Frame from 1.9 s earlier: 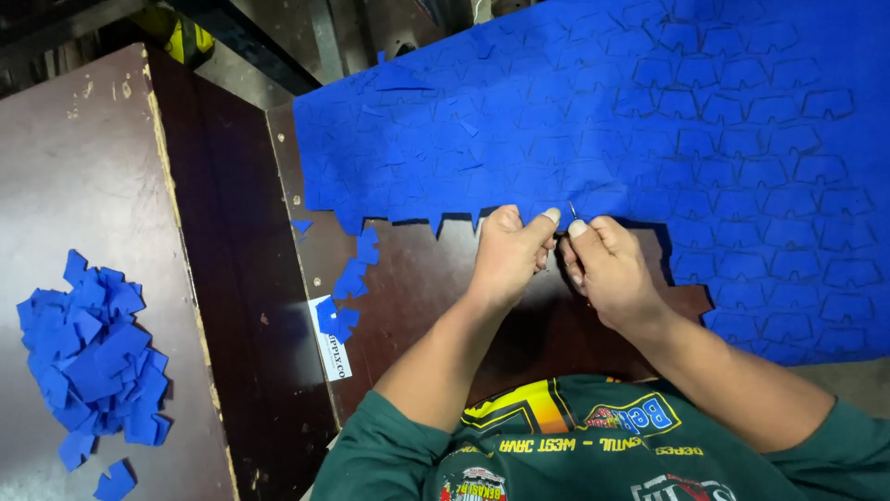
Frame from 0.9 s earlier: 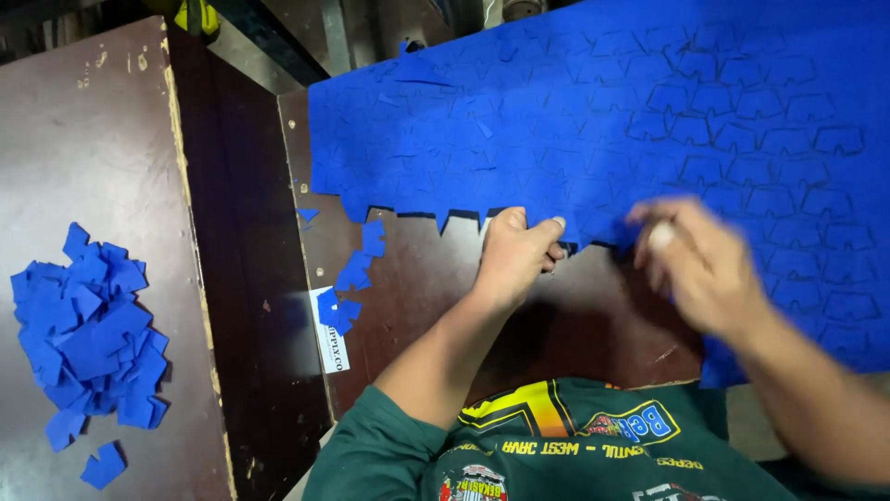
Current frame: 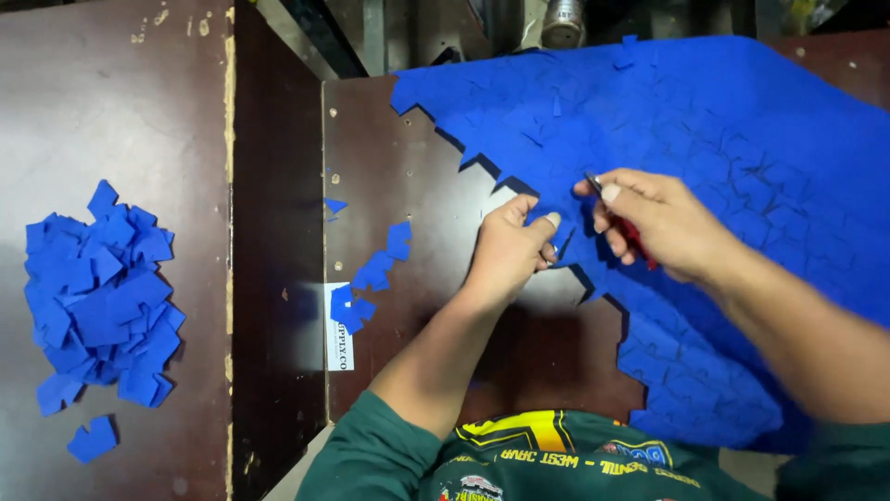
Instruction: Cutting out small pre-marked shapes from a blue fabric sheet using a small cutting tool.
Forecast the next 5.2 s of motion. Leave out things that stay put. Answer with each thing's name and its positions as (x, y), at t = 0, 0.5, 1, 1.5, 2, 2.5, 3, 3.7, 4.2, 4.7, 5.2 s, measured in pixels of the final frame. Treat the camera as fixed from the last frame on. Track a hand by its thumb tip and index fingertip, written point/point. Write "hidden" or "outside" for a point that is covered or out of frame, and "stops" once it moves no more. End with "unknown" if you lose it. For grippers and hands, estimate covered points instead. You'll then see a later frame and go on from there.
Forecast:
large blue fabric sheet with marked shapes: (695, 202) (678, 188) (679, 189) (686, 199) (672, 202) (659, 190) (661, 193) (660, 191) stops
small red-handled thread snips: (620, 223) (606, 254) (616, 265) (604, 279) (588, 264) (593, 261) (577, 250) (592, 268) (580, 252) (580, 255) (573, 246)
left hand: (556, 217)/(553, 219) (554, 213)/(548, 220) (555, 227)/(553, 225) (562, 221)/(557, 225) (547, 218)/(551, 215) (542, 228)/(542, 207) (538, 233)/(529, 202) (539, 229)/(536, 204) (540, 232)/(532, 206) (543, 231)/(536, 208) (539, 235)/(540, 224)
right hand: (603, 189)/(578, 193) (595, 240)/(589, 264) (583, 235)/(588, 269) (584, 250)/(574, 265) (570, 234)/(560, 252) (575, 232)/(565, 255) (562, 231)/(564, 262) (576, 243)/(564, 260) (569, 234)/(561, 256) (566, 232)/(565, 259) (562, 230)/(562, 259)

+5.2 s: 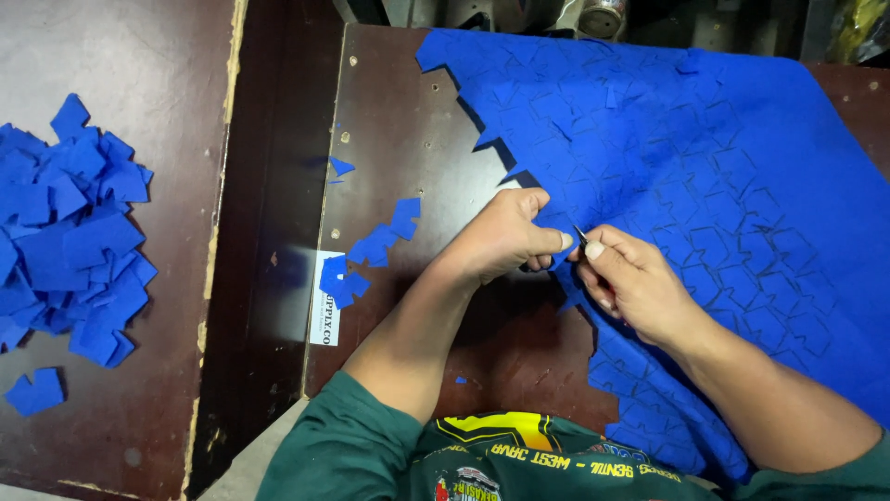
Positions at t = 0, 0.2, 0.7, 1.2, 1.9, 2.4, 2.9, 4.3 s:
small red-handled thread snips: (594, 259) (590, 254) (589, 251) (586, 247) (629, 244) (650, 246) (593, 211) (607, 223)
left hand: (557, 239)/(559, 227) (559, 241)/(556, 233) (562, 241)/(555, 235) (562, 248)/(562, 235) (563, 218)/(563, 214) (556, 215)/(566, 204) (559, 213)/(555, 214) (567, 227)/(577, 214)
right hand: (586, 240)/(579, 270) (582, 241)/(578, 271) (582, 236)/(574, 266) (582, 238)/(574, 262) (627, 212)/(608, 211) (654, 205)/(628, 210) (589, 208)/(581, 228) (600, 222)/(594, 244)

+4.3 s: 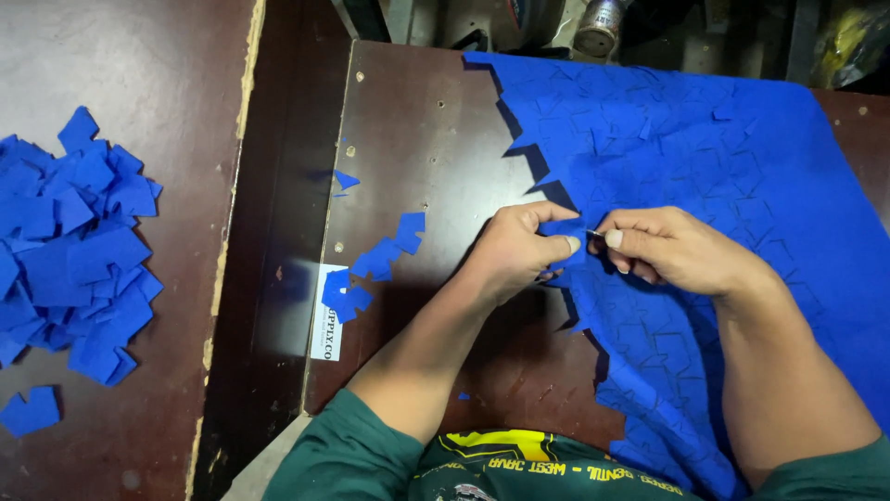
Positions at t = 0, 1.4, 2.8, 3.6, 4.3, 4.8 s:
large blue fabric sheet with marked shapes: (702, 237) (688, 239) (694, 269) (693, 234) (690, 224) (687, 223)
small red-handled thread snips: (612, 238) (746, 282) (609, 256) (613, 182) (586, 257) (589, 252)
left hand: (574, 242)/(584, 229) (565, 261)/(565, 260) (563, 242)/(545, 237) (552, 244)/(531, 245) (543, 252)/(546, 234) (552, 257)/(555, 250)
right hand: (606, 237)/(598, 259) (751, 269)/(732, 241) (607, 268)/(617, 259) (614, 179)/(597, 177) (584, 257)/(611, 287) (585, 249)/(585, 279)

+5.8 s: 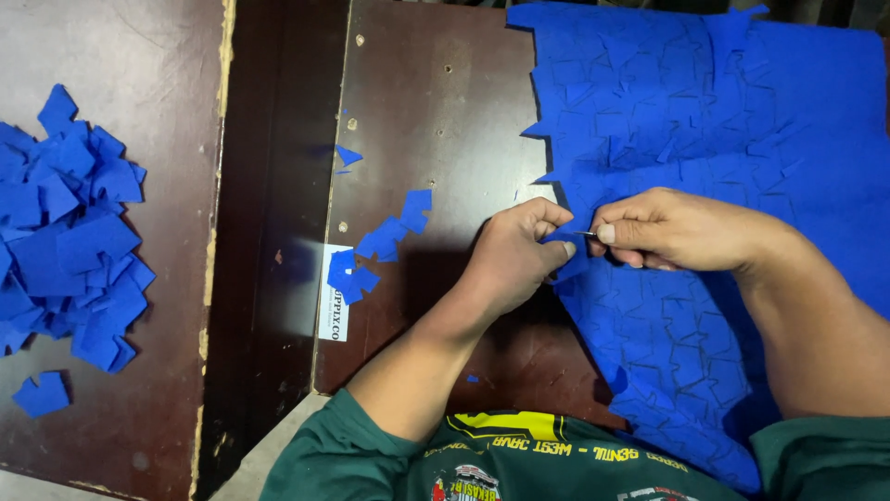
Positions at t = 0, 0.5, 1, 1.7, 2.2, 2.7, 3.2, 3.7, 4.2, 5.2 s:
left hand: (570, 247)/(575, 229) (569, 246)/(576, 232) (569, 247)/(574, 233) (571, 249)/(579, 233) (573, 243)/(569, 227) (569, 241)/(571, 239) (567, 245)/(574, 246) (570, 242)/(575, 243) (568, 245)/(576, 242) (574, 245)/(560, 257)
right hand: (595, 231)/(624, 264) (596, 231)/(606, 264) (595, 232)/(606, 265) (586, 234)/(621, 263) (592, 232)/(620, 265) (607, 227)/(607, 262) stops

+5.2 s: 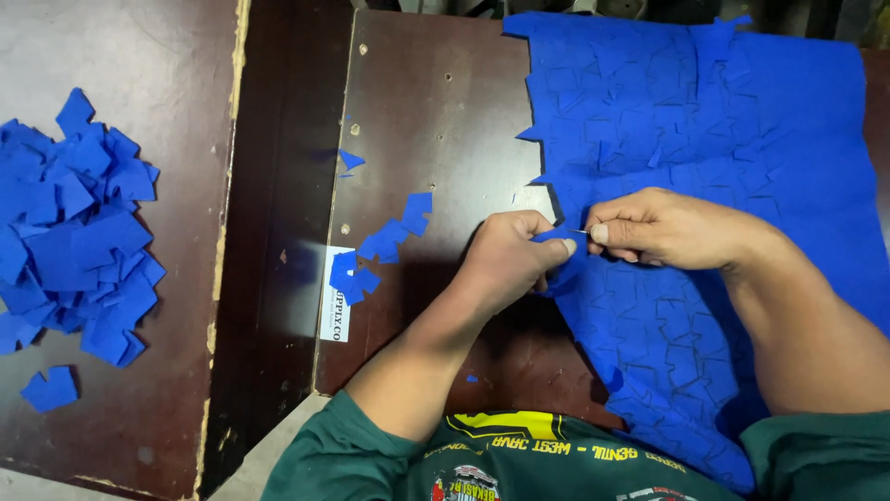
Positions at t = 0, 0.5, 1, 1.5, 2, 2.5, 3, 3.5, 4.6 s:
large blue fabric sheet with marked shapes: (706, 209) (706, 208) (706, 208) (706, 210) (697, 236) (689, 250) (693, 241) (694, 236) (690, 232)
small red-handled thread snips: (595, 234) (587, 236) (585, 235) (582, 233) (589, 220) (600, 226) (586, 223) (579, 221) (609, 188)
left hand: (570, 245)/(556, 257) (567, 243)/(556, 260) (567, 244)/(555, 260) (571, 246)/(556, 265) (542, 232)/(544, 240) (544, 216)/(550, 214) (547, 216)/(552, 224) (553, 219)/(560, 225) (549, 205)/(545, 188)
right hand: (589, 233)/(607, 261) (580, 232)/(613, 259) (580, 231)/(608, 259) (576, 231)/(604, 257) (590, 224)/(584, 236) (597, 213)/(576, 231) (587, 215)/(571, 239) (584, 213)/(569, 237) (602, 201)/(612, 177)

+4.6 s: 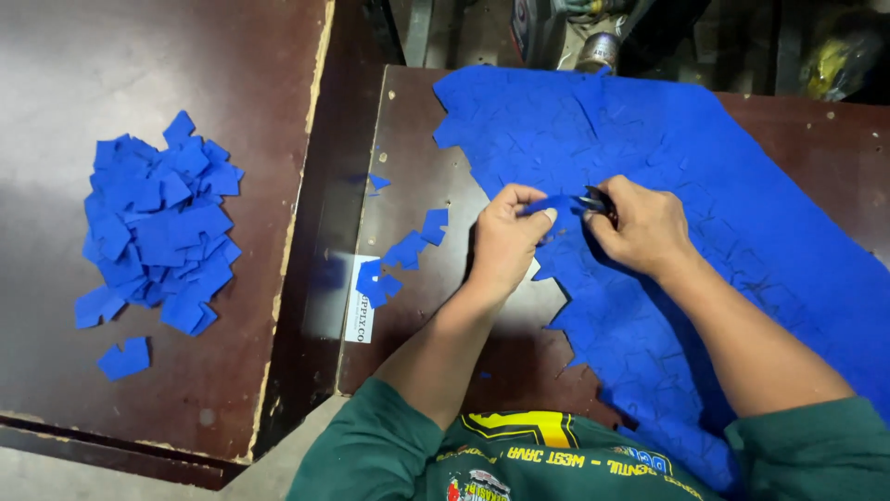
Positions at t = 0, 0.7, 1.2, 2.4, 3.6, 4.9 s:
small red-handled thread snips: (598, 203) (611, 202) (602, 210) (576, 226) (578, 223) (583, 218)
left hand: (550, 214)/(545, 202) (560, 222)/(556, 202) (554, 216)/(561, 205) (545, 196)/(543, 203) (549, 200)/(548, 207) (560, 208)/(559, 213)
right hand: (593, 214)/(600, 194) (581, 220)/(585, 197) (575, 234)/(573, 212) (580, 221)/(558, 227) (579, 220)/(563, 228) (582, 213)/(576, 245)

